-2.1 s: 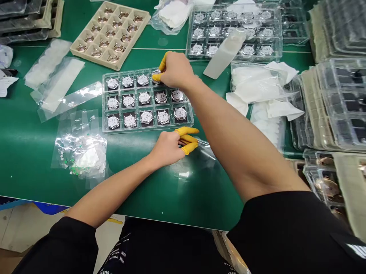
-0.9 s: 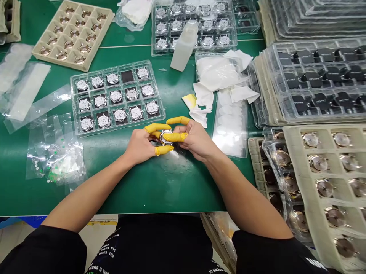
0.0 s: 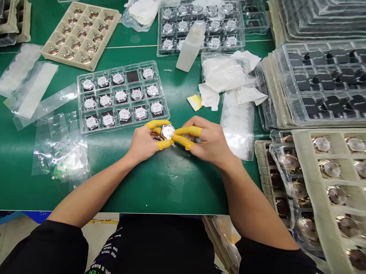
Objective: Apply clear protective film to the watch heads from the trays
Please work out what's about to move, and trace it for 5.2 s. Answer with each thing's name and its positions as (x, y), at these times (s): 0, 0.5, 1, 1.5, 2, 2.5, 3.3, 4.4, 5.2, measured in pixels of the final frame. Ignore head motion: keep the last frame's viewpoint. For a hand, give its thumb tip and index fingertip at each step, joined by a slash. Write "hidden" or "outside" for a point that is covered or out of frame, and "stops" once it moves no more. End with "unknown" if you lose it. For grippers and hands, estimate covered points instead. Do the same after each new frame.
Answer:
silver watch head: (168, 132) (169, 134) (169, 133) (172, 137) (174, 143) (173, 140) (168, 132) stops
left hand: (172, 145)/(171, 126) (172, 147)/(173, 128) (174, 143)/(171, 124) (175, 148)/(175, 130) (175, 149)/(180, 136) (177, 150)/(175, 130) (173, 145)/(171, 125) stops
right hand: (172, 135)/(169, 134) (172, 134)/(171, 134) (184, 121)/(184, 113) (183, 137)/(178, 131) (184, 136)/(181, 136) (188, 121)/(188, 123) (171, 133)/(172, 132) (194, 112)/(186, 114) (166, 130)/(169, 135)

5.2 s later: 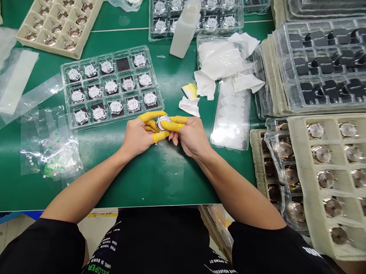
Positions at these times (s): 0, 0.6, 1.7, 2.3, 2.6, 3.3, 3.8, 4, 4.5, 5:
silver watch head: (164, 123) (163, 126) (163, 126) (138, 62) (122, 67) (121, 63) stops
silver watch head: (107, 67) (107, 67) (107, 67) (107, 67) (107, 67) (148, 93) (164, 127) stops
small white tissue piece: (189, 106) (189, 106) (189, 106) (189, 106) (189, 106) (189, 106) (189, 106) (185, 106) (166, 126) (168, 127)
left hand: (168, 135)/(165, 115) (170, 139)/(167, 118) (168, 138)/(167, 118) (168, 132)/(169, 118) (168, 133)/(171, 120) (171, 132)/(168, 118) (170, 138)/(166, 120) stops
right hand: (160, 122)/(164, 127) (158, 131)/(162, 129) (160, 124)/(163, 128) (142, 62)/(141, 58) (117, 66)/(121, 60) (140, 93)/(149, 76) (172, 114)/(175, 99) (183, 105)/(184, 102) (165, 128)/(161, 125) (166, 124)/(165, 122)

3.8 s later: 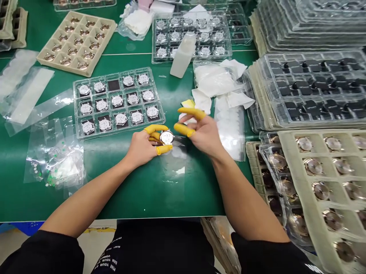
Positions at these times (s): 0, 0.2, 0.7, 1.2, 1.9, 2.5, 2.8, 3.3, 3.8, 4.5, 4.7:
small white tissue piece: (186, 119) (186, 120) (169, 137) (171, 138) (177, 141) (180, 122) stops
right hand: (174, 126)/(177, 112) (184, 118)/(185, 115) (168, 139)/(163, 136) (169, 135)/(168, 133) (166, 134)/(166, 134) (178, 134)/(175, 129) (180, 135)/(180, 134) (189, 134)/(189, 137) (166, 140)/(170, 137) stops

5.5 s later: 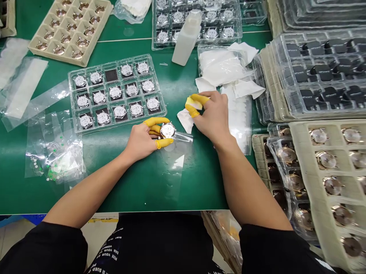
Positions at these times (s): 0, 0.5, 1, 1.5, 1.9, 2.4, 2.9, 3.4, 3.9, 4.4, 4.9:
silver watch head: (168, 130) (168, 131) (166, 129) (167, 131) (167, 129) (166, 127) (166, 126) (166, 126) (169, 129) (114, 76) (112, 77)
small yellow cloth: (194, 104) (200, 103) (174, 132) (169, 125) (174, 129) (172, 126) (170, 135) (172, 134) (180, 126) (186, 119) (193, 112)
left hand: (172, 142)/(170, 124) (172, 143)/(169, 124) (173, 144)/(168, 122) (172, 143)/(169, 123) (172, 142)/(169, 122) (172, 140)/(168, 121) (171, 140)/(167, 119) (171, 141)/(168, 121) (172, 137)/(169, 116) (170, 136)/(168, 120) (161, 135)/(159, 134)
right hand: (190, 107)/(192, 100) (197, 108)/(198, 110) (182, 128)/(170, 131) (180, 122)/(167, 126) (184, 125)/(172, 130) (180, 125)/(168, 125) (178, 131)/(166, 135) (179, 129)/(167, 134) (170, 127)/(172, 112) (118, 75)/(116, 70) (95, 83)/(96, 75)

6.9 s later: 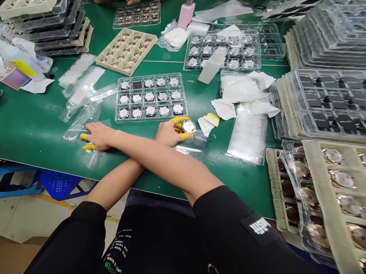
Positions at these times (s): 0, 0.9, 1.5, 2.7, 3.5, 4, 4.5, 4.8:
silver watch head: (188, 126) (189, 126) (188, 126) (174, 124) (174, 127) (176, 129) (181, 135) (181, 134)
small white tissue piece: (205, 126) (205, 126) (205, 126) (208, 127) (179, 131) (196, 123) (195, 118) (195, 118)
clear bag with green bits: (80, 131) (77, 129) (75, 128) (79, 123) stops
clear bag with white bits: (96, 152) (97, 153) (93, 140) (96, 130) stops
left hand: (190, 136)/(189, 120) (190, 138)/(190, 120) (190, 136)/(189, 120) (178, 134)/(176, 119) (178, 139)/(178, 124) (178, 138)/(179, 123) (178, 143)/(184, 132) (180, 145)/(185, 130)
right hand: (93, 145)/(88, 142) (86, 133)/(91, 138) (99, 128)/(93, 129) (196, 121)/(194, 122) (177, 125)/(177, 127) (194, 125)/(192, 119) (189, 132)/(188, 133) (189, 127)/(188, 128)

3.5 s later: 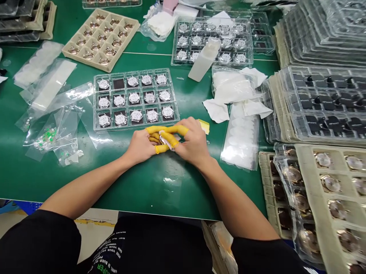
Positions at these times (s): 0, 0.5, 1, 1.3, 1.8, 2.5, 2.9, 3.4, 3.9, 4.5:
silver watch head: (165, 139) (168, 141) (173, 149) (172, 148) (168, 138) stops
small white tissue piece: (170, 142) (189, 132) (188, 129) stops
left hand: (170, 151)/(169, 132) (170, 150)/(169, 132) (171, 156)/(176, 144) (173, 159)/(177, 142) (172, 150)/(170, 130) stops
right hand: (168, 137)/(168, 137) (186, 134)/(184, 126) (182, 143)/(181, 144) (181, 137)/(181, 138) (175, 136)/(176, 136) (170, 140)/(172, 139) (170, 140)/(172, 140) (170, 140)/(172, 140) (184, 131)/(184, 131) (163, 140)/(168, 141)

